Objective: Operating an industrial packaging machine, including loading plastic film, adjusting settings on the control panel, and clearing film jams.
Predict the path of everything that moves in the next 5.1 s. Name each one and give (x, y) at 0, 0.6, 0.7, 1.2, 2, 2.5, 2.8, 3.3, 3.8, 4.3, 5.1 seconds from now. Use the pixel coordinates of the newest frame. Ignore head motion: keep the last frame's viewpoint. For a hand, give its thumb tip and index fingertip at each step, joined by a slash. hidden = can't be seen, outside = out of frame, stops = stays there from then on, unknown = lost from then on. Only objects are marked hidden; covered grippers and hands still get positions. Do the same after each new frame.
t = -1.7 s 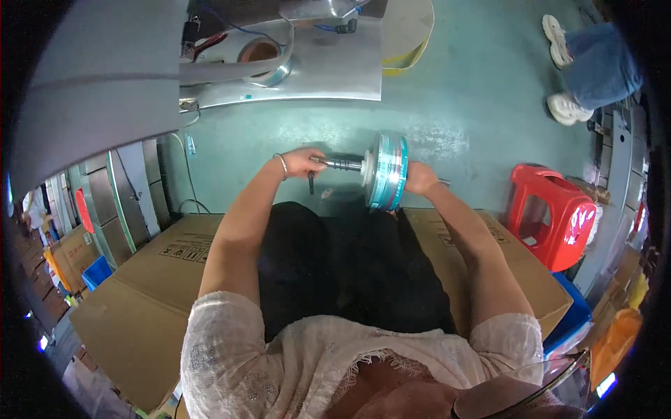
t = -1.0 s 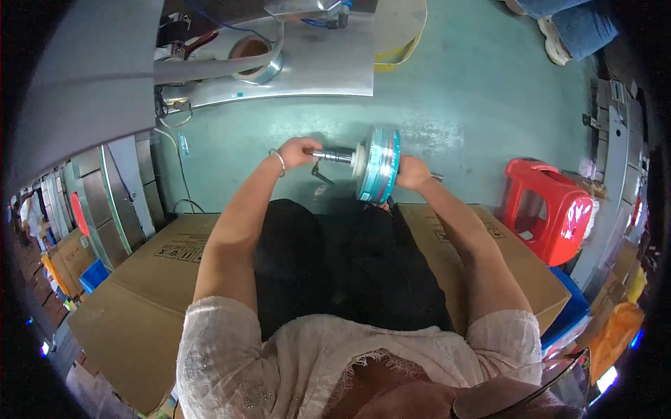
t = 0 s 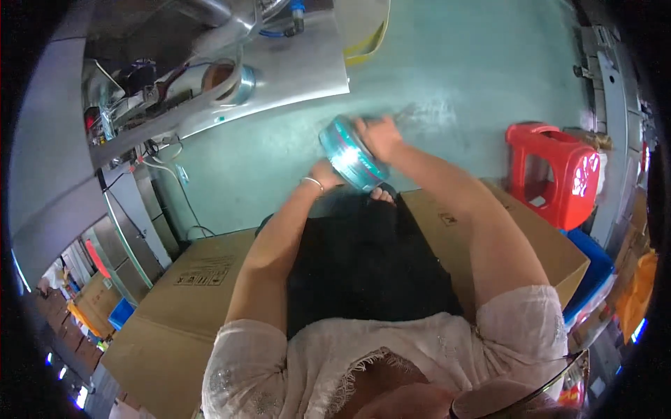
teal-edged film roll on metal spindle: (353, 155) (366, 153) (372, 154) (357, 161) (372, 155) (352, 172) (331, 178) (339, 179) (354, 189) (350, 179) (348, 187)
left hand: (347, 175)/(345, 165) (342, 156)/(341, 152) (346, 160)/(343, 154) (333, 157)/(332, 159) (331, 154)/(325, 148) (323, 139)/(327, 143) (315, 135)/(319, 141) (318, 136)/(322, 143) (337, 146)/(345, 152) (346, 137)/(351, 145) (332, 156)/(334, 149)
right hand: (366, 139)/(359, 126) (383, 152)/(384, 139) (386, 152)/(387, 142) (376, 159)/(376, 140) (385, 161)/(389, 154) (357, 184)/(373, 157) (341, 207)/(351, 180) (353, 143)/(355, 140) (351, 164)/(342, 145) (361, 150)/(351, 148) (348, 162)/(343, 154)

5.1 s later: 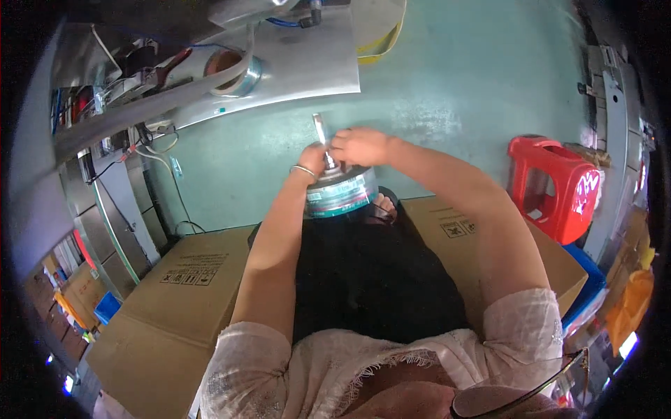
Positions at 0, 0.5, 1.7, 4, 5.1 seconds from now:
teal-edged film roll on metal spindle: (341, 192) (349, 183) (351, 203) hidden hidden
left hand: (325, 158)/(327, 150) (343, 134)/(346, 138) (347, 158)/(349, 160) unknown
right hand: (343, 165)/(337, 157) (354, 157)/(352, 145) (350, 179)/(349, 168) unknown

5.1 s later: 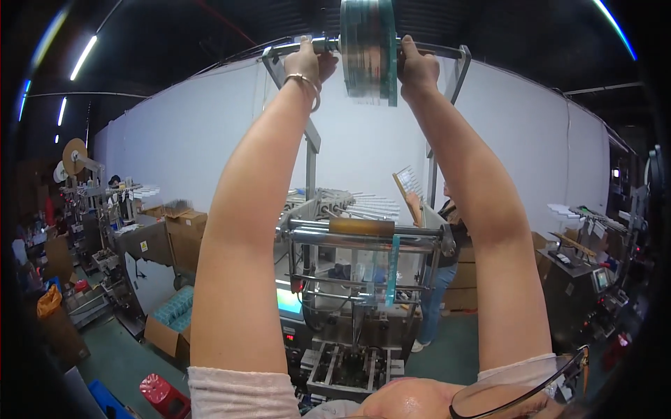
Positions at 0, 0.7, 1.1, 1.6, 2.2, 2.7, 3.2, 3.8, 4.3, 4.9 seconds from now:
teal-edged film roll on metal spindle: (368, 48) (367, 52) (368, 67) (375, 72) (390, 82) stops
long printed clear film strip with teal edge: hidden hidden (372, 115) (378, 187) (383, 118) (383, 118) hidden hidden hidden hidden
short clear film tail with teal edge: (375, 272) (375, 272) (375, 272) (375, 272) (375, 272) (375, 272) (375, 272) (375, 272) (395, 274) (393, 270)
left hand: (304, 35)/(324, 48) (326, 71)/(338, 70) (373, 104)/(347, 83) (369, 244)/(353, 199) (348, 327)/(350, 317) (372, 352)/(381, 344) (365, 348)/(373, 343) (334, 298)/(341, 302) (379, 276)/(384, 285) (377, 287)/(375, 288)
right hand: (407, 35)/(404, 46) (426, 64)/(411, 66) (404, 92)/(409, 98) (380, 282)/(390, 237) (469, 271)/(474, 258) (451, 289)/(470, 264) (447, 267)/(452, 266) (451, 326)/(454, 321) (404, 345)/(401, 344) (397, 304)/(392, 307)

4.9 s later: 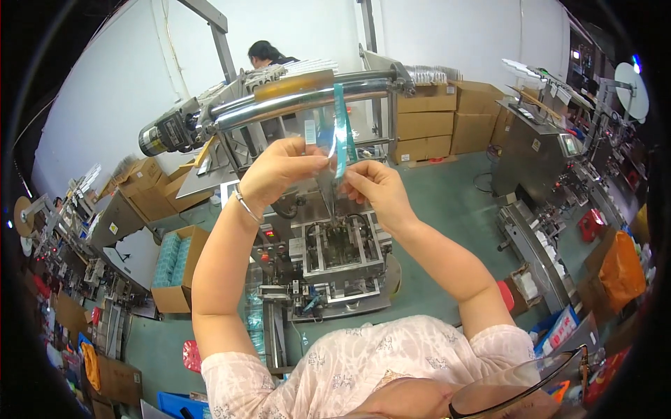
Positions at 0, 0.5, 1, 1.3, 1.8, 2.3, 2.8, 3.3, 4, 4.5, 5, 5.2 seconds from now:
long printed clear film strip with teal edge: hidden hidden hidden hidden hidden hidden outside (275, 28) (302, 96) (354, 145) (394, 136) (384, 138)
left hand: (322, 158)/(321, 160) (330, 163)/(324, 162) (334, 166)/(326, 160) (331, 165)/(319, 141) (303, 167)/(298, 140) outside outside (276, 40)/(279, 33) (310, 157)/(304, 157) (360, 269)/(353, 267) (369, 266)/(359, 253) (308, 179)/(305, 172)
right hand: (351, 172)/(348, 177) (356, 162)/(353, 166) (358, 161)/(355, 164) (363, 160)/(358, 161) (359, 182)/(366, 143) outside outside (331, 42)/(333, 21) (331, 179)/(335, 173) (372, 266)/(371, 263) (385, 237)/(384, 227) (391, 237)/(387, 227)

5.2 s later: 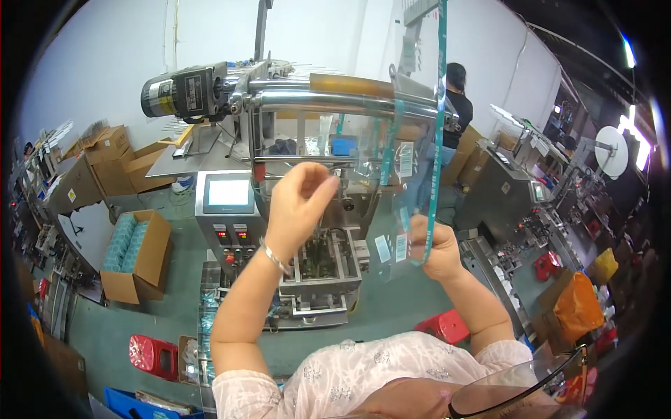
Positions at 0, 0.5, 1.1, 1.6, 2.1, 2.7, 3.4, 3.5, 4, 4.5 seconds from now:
long printed clear film strip with teal edge: (416, 157) (388, 140) (372, 133) (361, 132) (367, 129) (361, 125) (358, 126) (360, 126) (355, 127) (332, 99)
short clear film tail with teal edge: (377, 147) (377, 152) (372, 154) (364, 157) (364, 157) (361, 156) (358, 159) (359, 159) (357, 158) (361, 151)
left hand: (333, 182)/(327, 174) (361, 169)/(351, 150) (358, 173)/(346, 146) (357, 185)/(341, 151) (345, 183)/(358, 183) (341, 185)/(353, 186) (347, 188)/(356, 193) (350, 188)/(356, 194) (349, 181)/(352, 192) (365, 197)/(365, 195)
right hand: (406, 252)/(404, 242) (390, 222)/(385, 202) (377, 219)/(374, 195) (375, 222)/(368, 198) (378, 224)/(371, 197) (379, 227)/(369, 200) (381, 231)/(364, 213) (382, 231)/(365, 212) (379, 232)/(365, 211) (405, 212)/(400, 203)

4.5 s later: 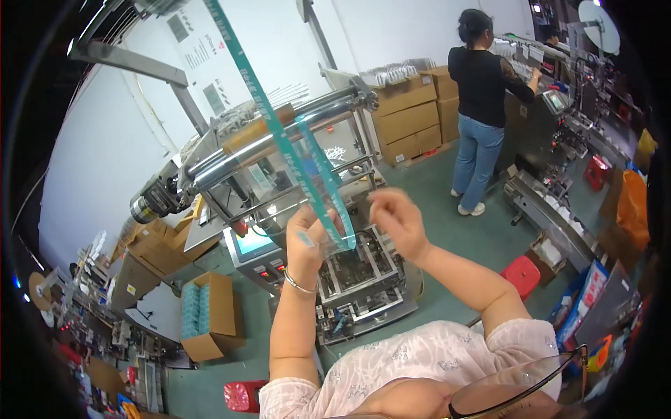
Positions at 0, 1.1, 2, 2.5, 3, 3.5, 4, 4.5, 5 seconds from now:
long printed clear film strip with teal edge: (262, 141) (254, 145) (269, 170) (326, 139) (412, 79) hidden hidden hidden hidden
short clear film tail with teal edge: (311, 173) (300, 170) (299, 168) (314, 155) (404, 125) hidden hidden hidden hidden
left hand: (334, 213)/(336, 211) (333, 220)/(327, 213) (332, 225)/(326, 213) (334, 213)/(342, 223) (269, 264)/(269, 259) (246, 275)/(233, 264) (290, 292)/(270, 289) (287, 292)/(266, 288) (279, 286)/(257, 282)
right hand: (379, 212)/(370, 205) (332, 205)/(339, 206) (321, 194)/(337, 194) (336, 178)/(340, 184) (387, 206)/(387, 205) (345, 222)/(346, 203) (334, 232)/(343, 210) (334, 288)/(336, 275) (362, 329)/(370, 325)

